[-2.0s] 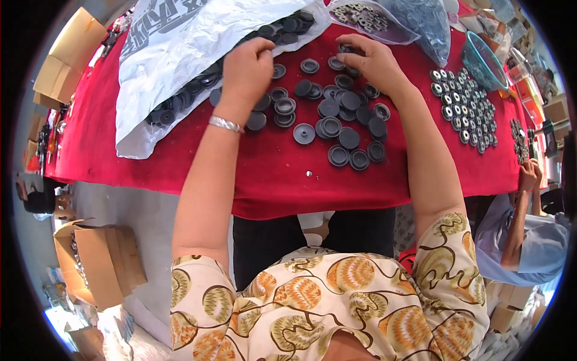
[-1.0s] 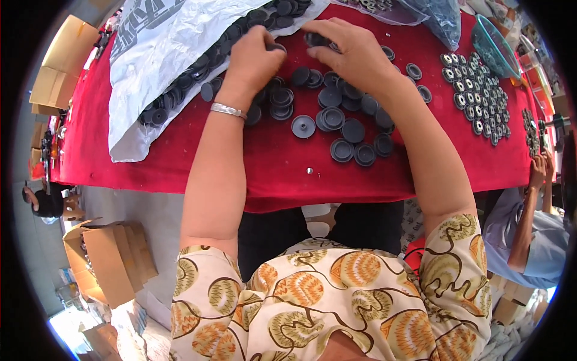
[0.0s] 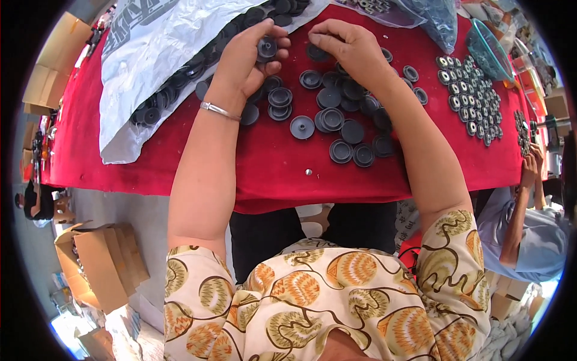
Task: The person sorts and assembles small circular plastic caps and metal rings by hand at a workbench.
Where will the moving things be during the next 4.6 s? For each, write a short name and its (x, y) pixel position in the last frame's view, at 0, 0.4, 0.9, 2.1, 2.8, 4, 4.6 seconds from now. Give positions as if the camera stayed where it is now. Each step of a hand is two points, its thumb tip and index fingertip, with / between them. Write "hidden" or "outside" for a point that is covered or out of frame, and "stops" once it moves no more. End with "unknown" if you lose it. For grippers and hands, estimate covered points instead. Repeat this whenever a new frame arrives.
stack of dark gray plastic caps: (266, 49) (291, 59) hidden hidden (302, 61) (299, 53) (307, 65)
left hand: (268, 21)/(282, 33) (310, 39)/(309, 44) (286, 31)/(283, 31) (322, 51)/(319, 55) (312, 42)/(320, 43) (302, 23)/(314, 35) (315, 36)/(323, 45)
right hand: (315, 38)/(311, 37) (320, 33)/(309, 31) (315, 72)/(317, 58) (337, 57)/(319, 41) (331, 54)/(333, 44) (310, 32)/(309, 23) (328, 59)/(332, 46)

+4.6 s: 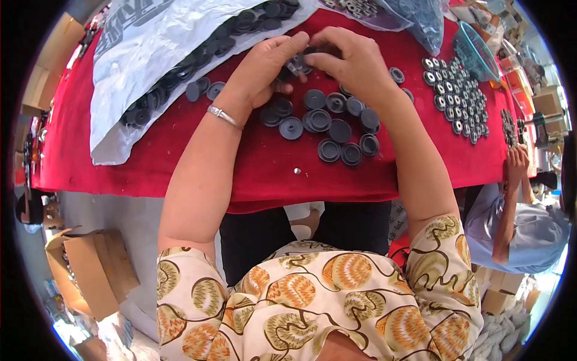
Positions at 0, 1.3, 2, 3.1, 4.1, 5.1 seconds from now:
stack of dark gray plastic caps: (293, 67) (263, 45) (270, 48) (296, 75) (270, 51) (271, 50)
dark gray plastic cap: hidden hidden (355, 109) (355, 109) (369, 106) (372, 99)
left hand: (302, 39)/(309, 47) (260, 24)/(274, 26) (267, 28)/(279, 30) (312, 49)/(319, 52) (275, 31)/(281, 31) (275, 33)/(282, 32)
right hand: (314, 61)/(317, 49) (317, 89)/(315, 76) (343, 71)/(339, 62) (334, 64)/(335, 50) (369, 106)/(366, 93) (388, 107)/(391, 97)

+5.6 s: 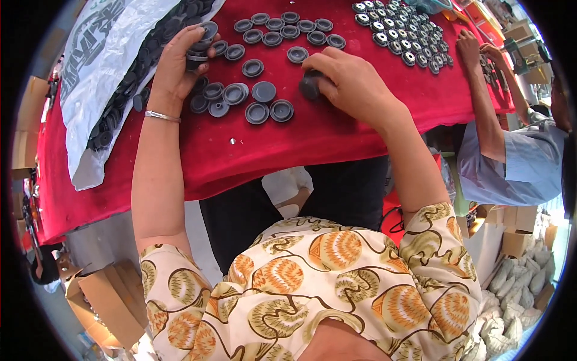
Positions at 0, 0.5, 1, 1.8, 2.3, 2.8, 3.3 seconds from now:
stack of dark gray plastic caps: (200, 45) (209, 46) (282, 49) outside hidden hidden hidden
left hand: (199, 30)/(208, 26) (209, 29)/(219, 25) (288, 15)/(304, 24) outside outside outside (197, 75)/(206, 75)
right hand: (315, 82)/(308, 68) (324, 71)/(324, 57) (306, 33)/(303, 16) (369, 97)/(370, 80) (370, 104)/(369, 84) (370, 99)/(369, 85) (330, 83)/(320, 66)

